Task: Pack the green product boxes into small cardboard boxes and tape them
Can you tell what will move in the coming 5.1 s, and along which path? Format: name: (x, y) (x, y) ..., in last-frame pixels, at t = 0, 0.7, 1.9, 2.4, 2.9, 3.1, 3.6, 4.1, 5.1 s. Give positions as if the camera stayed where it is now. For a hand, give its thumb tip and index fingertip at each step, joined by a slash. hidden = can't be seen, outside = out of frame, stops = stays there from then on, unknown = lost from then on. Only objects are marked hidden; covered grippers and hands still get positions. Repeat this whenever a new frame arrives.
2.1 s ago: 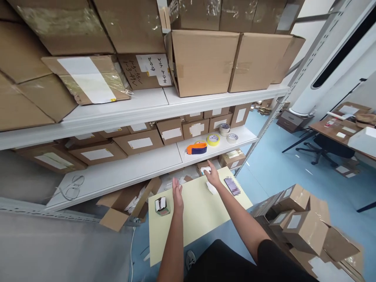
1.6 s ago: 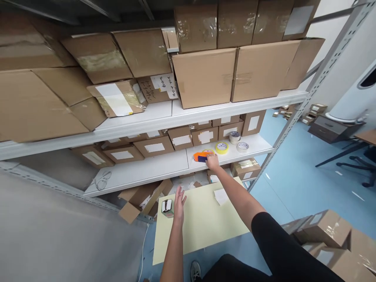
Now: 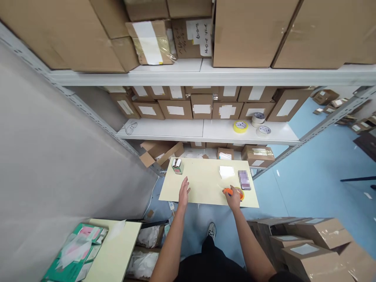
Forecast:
small brown cardboard box: hidden hidden hidden outside outside hidden hidden outside (171, 189)
left hand: (186, 182)/(187, 177) (101, 268)/(109, 247) unknown
right hand: (225, 191)/(228, 186) (142, 234)/(149, 215) outside outside outside outside outside outside (190, 212)/(193, 196)

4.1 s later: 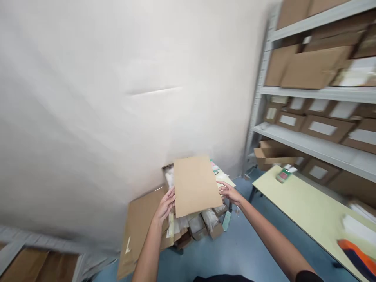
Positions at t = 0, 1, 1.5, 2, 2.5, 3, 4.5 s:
small brown cardboard box: (196, 185) (294, 169) (318, 181) (328, 188) (326, 183) (328, 186) (327, 186)
left hand: (177, 197)/(176, 186) (290, 169)/(290, 163) (312, 184)/(305, 175) (316, 173)/(308, 168) (307, 176)/(301, 168) (308, 177)/(299, 169) (306, 190)/(306, 185)
right hand: (220, 194)/(216, 183) (295, 200)/(302, 194) (320, 199)/(319, 199) (334, 209)/(329, 207) (346, 205)/(351, 209) (342, 203)/(356, 207) (334, 193)/(337, 198)

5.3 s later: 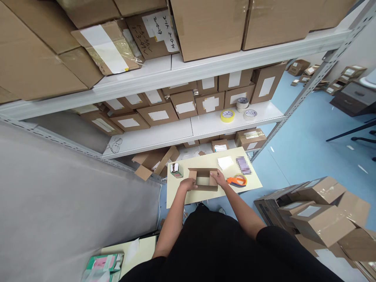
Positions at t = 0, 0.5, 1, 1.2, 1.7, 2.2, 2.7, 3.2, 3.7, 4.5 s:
left hand: (199, 185)/(195, 182) (198, 182)/(194, 181) (197, 181)/(189, 167) (197, 181)/(192, 168) (196, 181)/(193, 177) (194, 175)/(192, 174) (194, 172)/(194, 171) stops

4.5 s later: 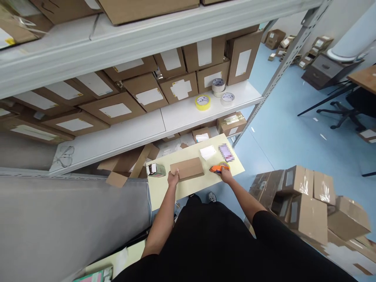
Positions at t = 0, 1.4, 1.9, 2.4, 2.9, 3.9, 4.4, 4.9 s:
orange and blue tape dispenser: (219, 168) (196, 166) (193, 169) (194, 167) (193, 168) (191, 167) (187, 167) (184, 168)
right hand: (215, 172)/(219, 169) (192, 175)/(192, 168) (191, 178)/(191, 170) (191, 177)/(191, 169) (191, 179)/(190, 170) (187, 170)/(190, 169) (182, 171)/(191, 167) (178, 172)/(188, 167)

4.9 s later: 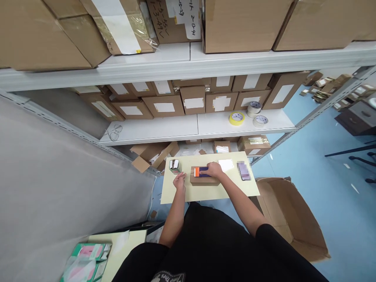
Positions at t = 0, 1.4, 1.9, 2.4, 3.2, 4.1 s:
orange and blue tape dispenser: (202, 172) (202, 173) (202, 172) (221, 170) (239, 172) (234, 183)
left hand: (186, 174)/(183, 173) (191, 186)/(197, 169) (192, 186)/(199, 167) (191, 185)/(199, 166) stops
right hand: (199, 173)/(208, 171) (197, 175)/(207, 171) (198, 175)/(207, 171) (216, 171)/(224, 168) (234, 174)/(241, 168) (231, 187)/(232, 185)

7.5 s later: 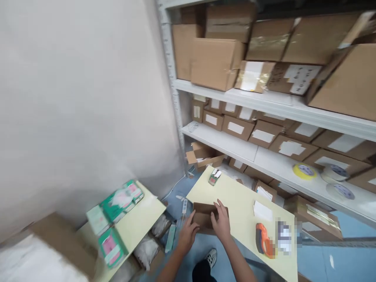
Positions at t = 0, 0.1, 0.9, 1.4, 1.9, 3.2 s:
small brown cardboard box: (207, 218) (200, 222) outside outside outside (226, 234)
white packing paper piece: hidden hidden outside outside outside (224, 236)
left hand: (196, 227)/(199, 229) (187, 236)/(191, 236) outside outside outside (212, 242)/(217, 242)
right hand: (213, 212)/(213, 203) (201, 218)/(201, 208) outside outside outside (238, 239)/(237, 222)

